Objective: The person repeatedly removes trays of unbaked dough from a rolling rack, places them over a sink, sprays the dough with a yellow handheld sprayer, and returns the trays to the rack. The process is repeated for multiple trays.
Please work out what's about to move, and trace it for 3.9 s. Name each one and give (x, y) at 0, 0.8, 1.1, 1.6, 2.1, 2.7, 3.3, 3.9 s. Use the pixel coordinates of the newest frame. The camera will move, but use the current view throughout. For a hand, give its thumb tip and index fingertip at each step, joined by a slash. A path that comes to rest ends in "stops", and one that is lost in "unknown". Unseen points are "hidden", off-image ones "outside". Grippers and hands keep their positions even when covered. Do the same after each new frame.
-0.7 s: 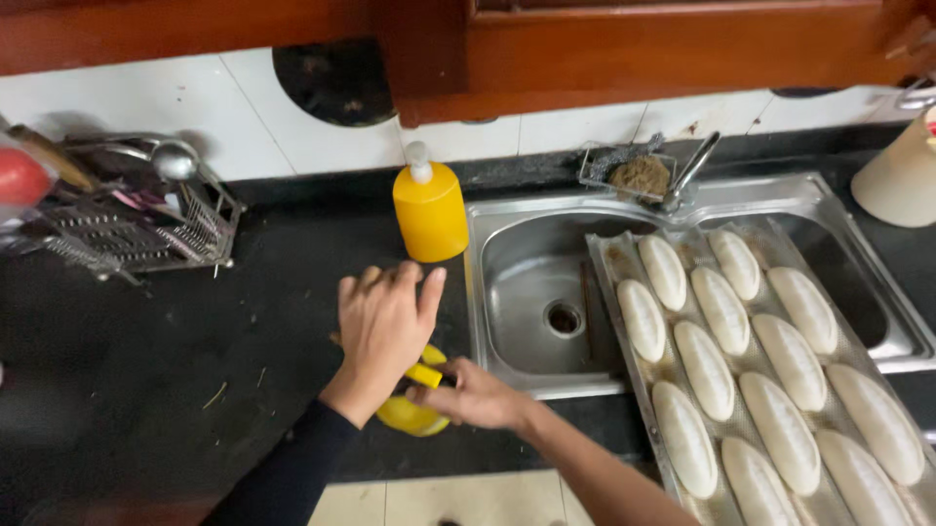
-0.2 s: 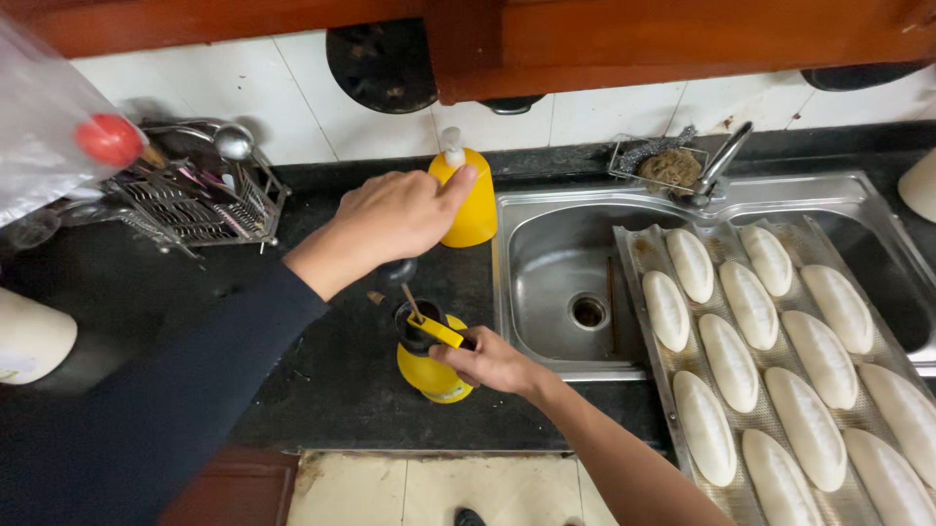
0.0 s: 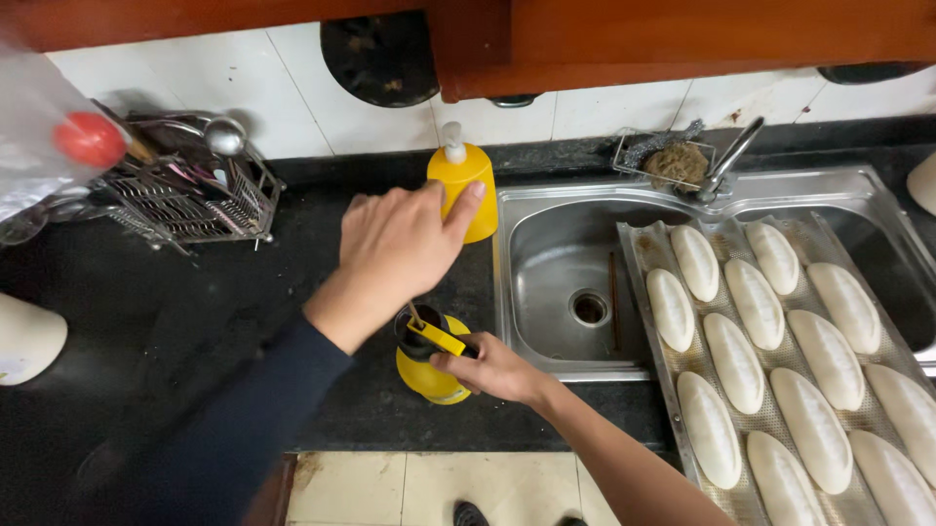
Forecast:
yellow pump sprayer with black handle: (434, 358) (433, 370) (489, 384) outside outside outside outside outside
left hand: (476, 190)/(434, 222) (468, 232)/(450, 204) (412, 225)/(403, 191) (609, 270)/(595, 257) (740, 370)/(707, 353) (798, 439)/(760, 419) (794, 508)/(757, 478) outside
right hand: (435, 360)/(452, 375) (436, 350)/(452, 366) (542, 316)/(491, 353) outside outside outside outside outside

